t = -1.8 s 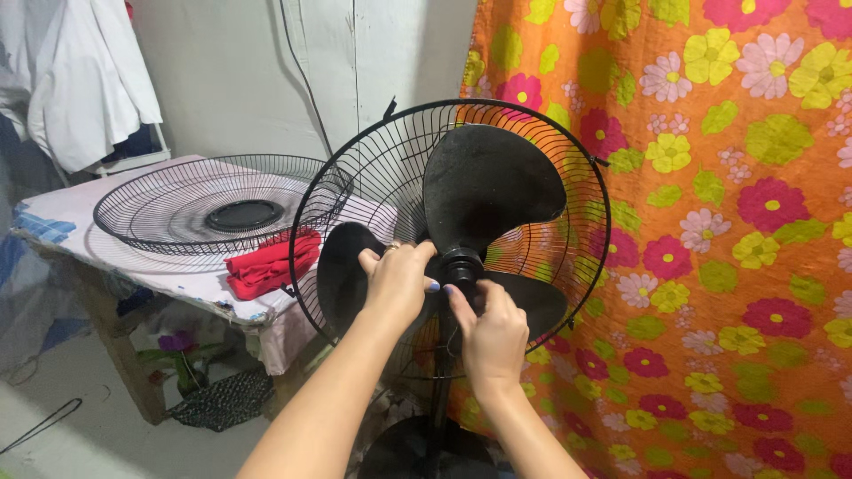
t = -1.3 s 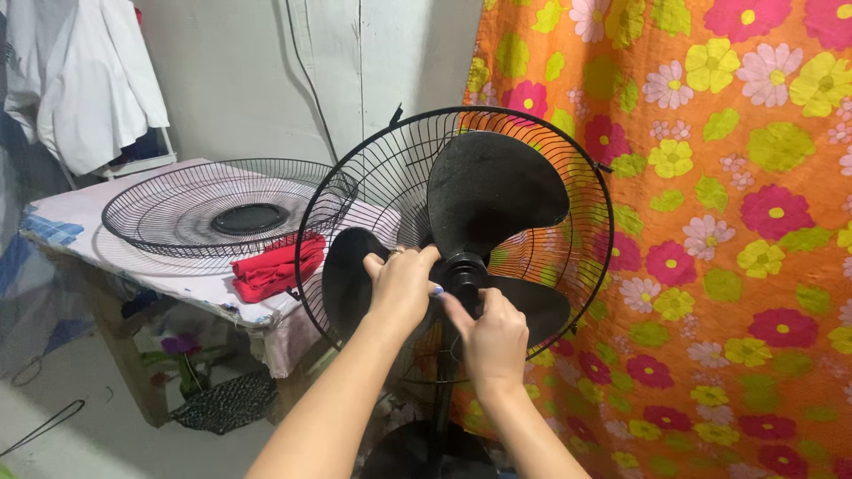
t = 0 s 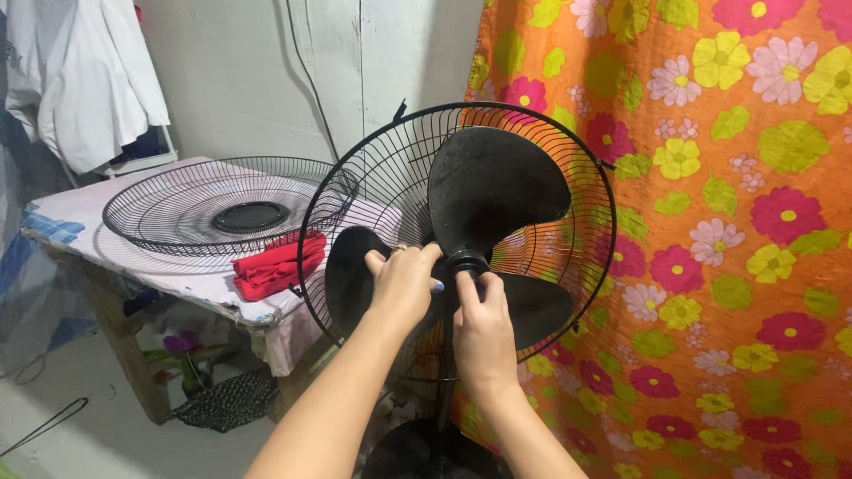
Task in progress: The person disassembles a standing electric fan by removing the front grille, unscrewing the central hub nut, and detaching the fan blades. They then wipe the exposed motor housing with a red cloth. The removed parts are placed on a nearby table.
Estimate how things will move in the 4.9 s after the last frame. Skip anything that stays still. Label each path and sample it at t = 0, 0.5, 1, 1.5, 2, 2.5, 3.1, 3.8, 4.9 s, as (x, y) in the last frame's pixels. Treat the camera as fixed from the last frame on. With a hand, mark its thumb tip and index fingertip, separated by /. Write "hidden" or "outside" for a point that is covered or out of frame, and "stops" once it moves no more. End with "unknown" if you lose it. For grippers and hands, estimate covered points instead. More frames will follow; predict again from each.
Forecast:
left hand: (429, 280)/(439, 259) (431, 281)/(441, 259) (430, 281)/(440, 257) (429, 280)/(436, 257) (429, 279)/(440, 256) (396, 278)/(412, 268) (397, 288)/(412, 283) (397, 292)/(413, 285) (399, 306)/(416, 295)
right hand: (460, 302)/(463, 267) (460, 301)/(464, 270) (457, 306)/(460, 272) (462, 304)/(463, 269) (459, 303)/(464, 270) (459, 307)/(467, 272) (461, 304)/(464, 271) (462, 309)/(482, 276) (461, 306)/(469, 272)

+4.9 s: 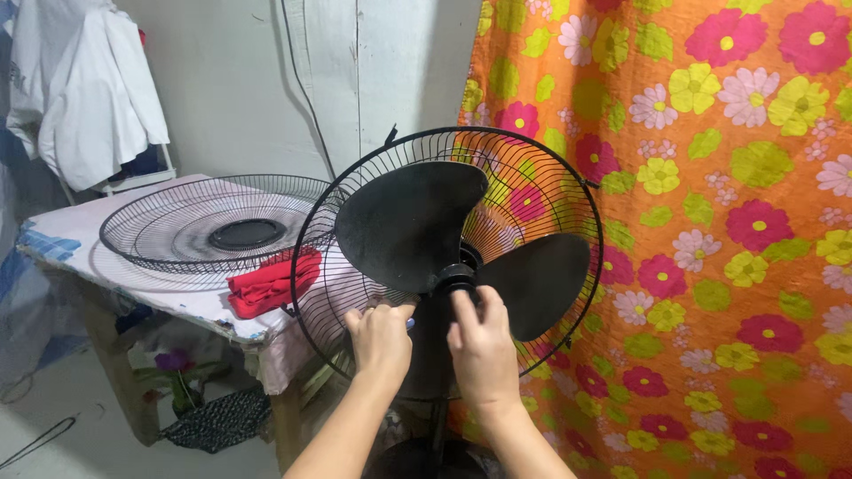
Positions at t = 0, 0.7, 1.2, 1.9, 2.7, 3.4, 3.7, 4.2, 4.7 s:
black hub nut cap: (458, 291) (455, 296) (455, 296) (455, 297) (457, 299) (458, 305) (460, 303) (437, 310) (191, 245)
left hand: (396, 323)/(412, 312) (398, 296)/(393, 295) (373, 303)/(366, 302) (374, 310)/(375, 310) (375, 312)/(372, 311) (377, 314)/(374, 314) (398, 318)/(398, 321) (448, 319)/(432, 287) (203, 248)/(167, 237)
right hand: (456, 322)/(463, 289) (446, 315)/(463, 290) (449, 315)/(461, 289) (448, 322)/(453, 289) (450, 313)/(471, 296) (448, 315)/(473, 310) (450, 321)/(483, 302) (435, 335)/(464, 305) (425, 350)/(448, 325)

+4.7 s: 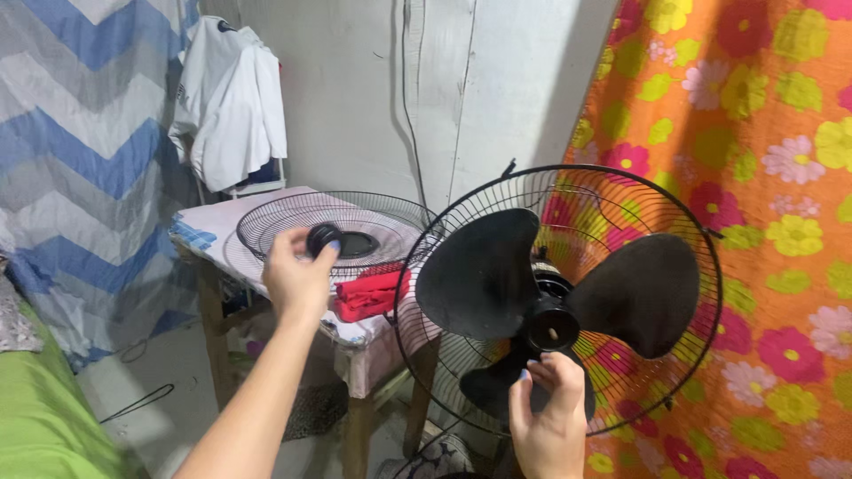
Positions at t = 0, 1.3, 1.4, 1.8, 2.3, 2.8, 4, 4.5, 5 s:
black hub nut cap: (324, 241) (330, 295) stops
red cloth: (370, 294) (370, 294) (370, 294) (370, 294) (370, 294) (381, 291) (555, 400) (553, 364) (554, 366)
left hand: (332, 245)/(305, 232) (479, 308)/(481, 286) (529, 329)/(536, 299) (547, 357)/(560, 321) (365, 301)/(371, 272) (368, 274)/(364, 268) (475, 280)/(450, 234) (544, 324)/(555, 269) (545, 333)/(549, 293)
right hand: (522, 377)/(552, 356) (543, 353)/(567, 341) (550, 352)/(580, 338) (560, 362)/(589, 334) (491, 334)/(497, 301) (375, 325)/(372, 296) (599, 383)/(591, 393) (565, 352)/(585, 343) (552, 333)/(595, 328)

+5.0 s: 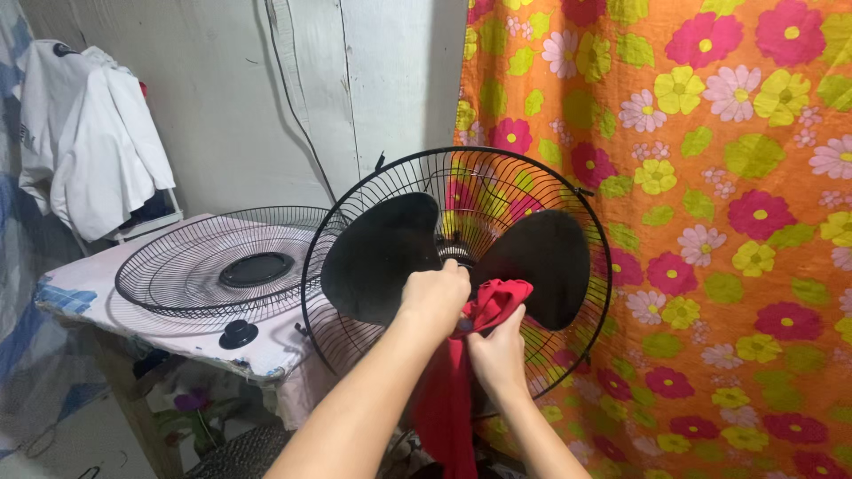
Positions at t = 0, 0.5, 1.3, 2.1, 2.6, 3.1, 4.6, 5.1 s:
red cloth: (466, 349) (464, 348) (463, 357) (255, 343) (281, 367) (280, 361) (263, 381) (263, 381)
left hand: (456, 317)/(452, 278) (446, 315)/(450, 290) (469, 361)/(451, 340) (202, 309)/(175, 291) (293, 348)/(288, 334) (285, 342)/(246, 304) (444, 313)/(454, 337) (447, 312)/(448, 346)
right hand: (461, 317)/(500, 301) (471, 326)/(500, 302) (469, 370)/(475, 336) (474, 337)/(491, 311) (462, 335)/(481, 309) (464, 334)/(482, 322) (503, 349)/(481, 324) (492, 348)/(480, 325)

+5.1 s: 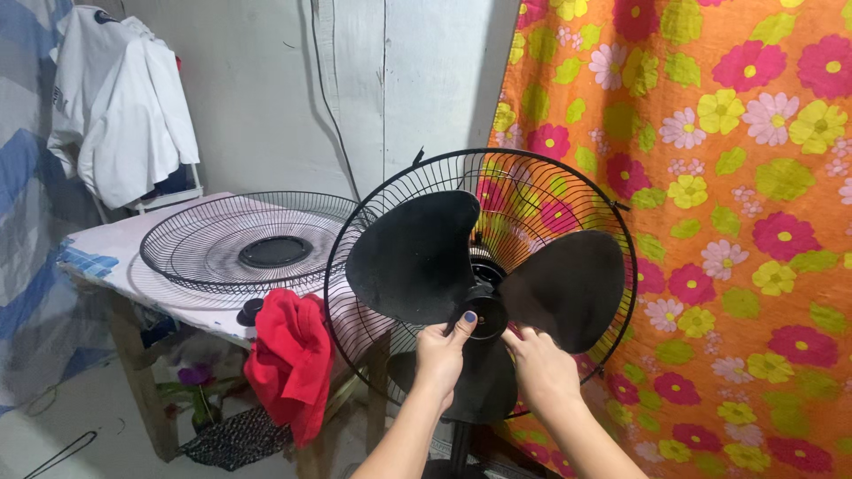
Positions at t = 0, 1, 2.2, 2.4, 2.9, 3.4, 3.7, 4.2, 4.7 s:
black three-blade fan propeller: (482, 314) (482, 315) (478, 316) (478, 316) (479, 329) (466, 308) (395, 219) (268, 134) (260, 202)
left hand: (472, 311)/(470, 345) (471, 315)/(467, 330) (310, 314)/(299, 278) (390, 329)/(389, 317) (456, 354)/(430, 351) (425, 371)/(405, 339) (321, 309)/(325, 298) (228, 216)/(237, 213) (229, 249)/(233, 256)
right hand: (512, 351)/(502, 327) (518, 362)/(499, 332) (485, 334)/(478, 328) (486, 334)/(480, 328) (490, 349)/(483, 346) (476, 335)/(468, 336) (401, 243)/(406, 255) (397, 254)/(399, 281) (458, 332)/(460, 330)

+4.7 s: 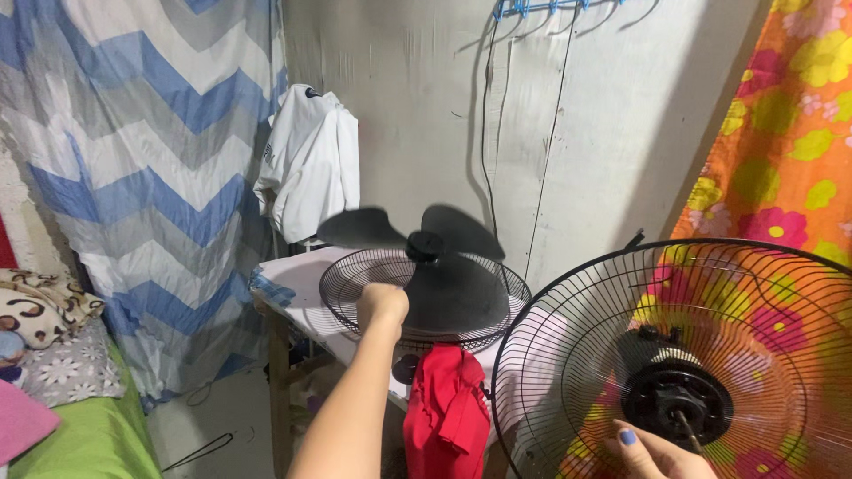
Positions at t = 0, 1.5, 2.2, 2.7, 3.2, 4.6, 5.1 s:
black three-blade fan propeller: (425, 247) (434, 291) stops
left hand: (396, 290)/(395, 296) (636, 423)/(644, 376) (647, 415)/(652, 377) (639, 414)/(649, 370) (632, 410)/(647, 366) (641, 409)/(670, 365) (642, 416)/(662, 367)
right hand: (624, 431)/(620, 427) (711, 472)/(701, 437) (689, 432)/(700, 388) (679, 410)/(694, 380) (674, 406)/(690, 377) (677, 434)/(673, 389) (702, 438)/(724, 399)

